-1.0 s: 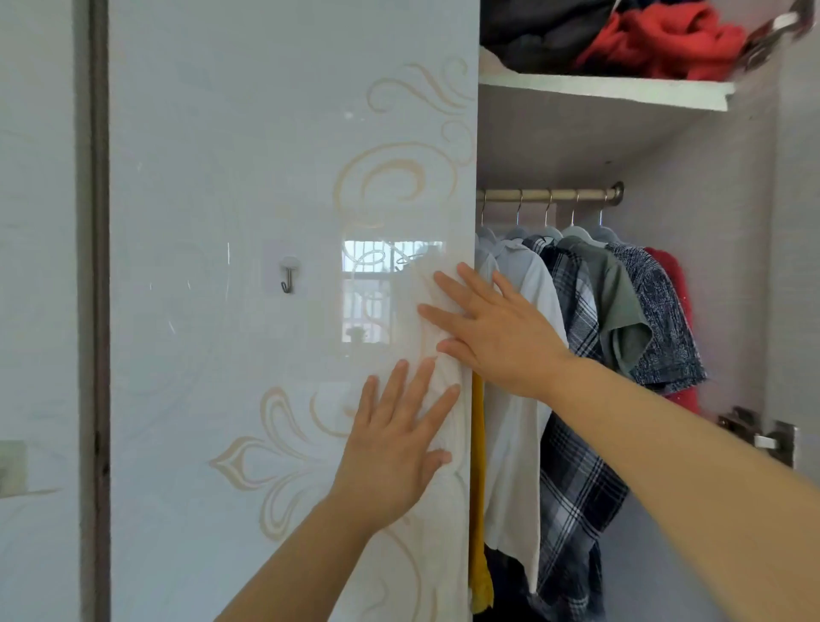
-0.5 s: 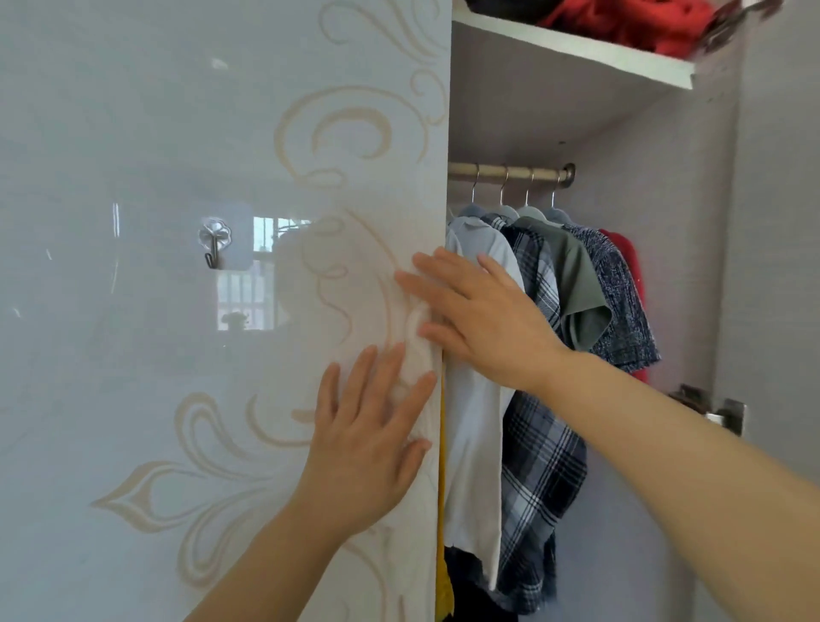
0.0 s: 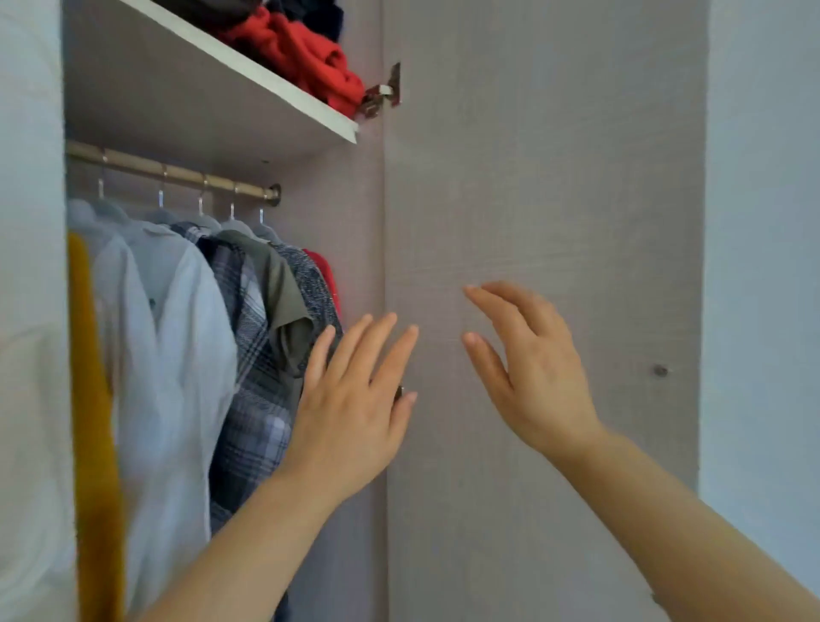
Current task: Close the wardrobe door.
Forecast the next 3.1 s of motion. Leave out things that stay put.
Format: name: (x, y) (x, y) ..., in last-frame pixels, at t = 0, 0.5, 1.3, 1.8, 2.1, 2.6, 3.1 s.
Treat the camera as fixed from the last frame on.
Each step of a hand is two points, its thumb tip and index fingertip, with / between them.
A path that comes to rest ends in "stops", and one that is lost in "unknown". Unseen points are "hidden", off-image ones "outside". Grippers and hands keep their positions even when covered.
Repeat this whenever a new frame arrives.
white wardrobe door with gold swirls: (545, 314) (545, 314) (595, 300) (383, 339) (316, 330) (273, 332) (304, 345)
left hand: (407, 388)/(402, 328) (733, 313)/(727, 263) (648, 297)/(603, 268) (316, 312)/(292, 271) (172, 319)/(173, 284) (108, 341)/(121, 306) (26, 556)/(23, 446)
right hand: (471, 328)/(471, 290) (791, 371)/(768, 327) (654, 463)/(641, 394) (295, 554)/(288, 450) (137, 518)/(169, 424) (87, 482)/(120, 410) (139, 592)/(128, 501)

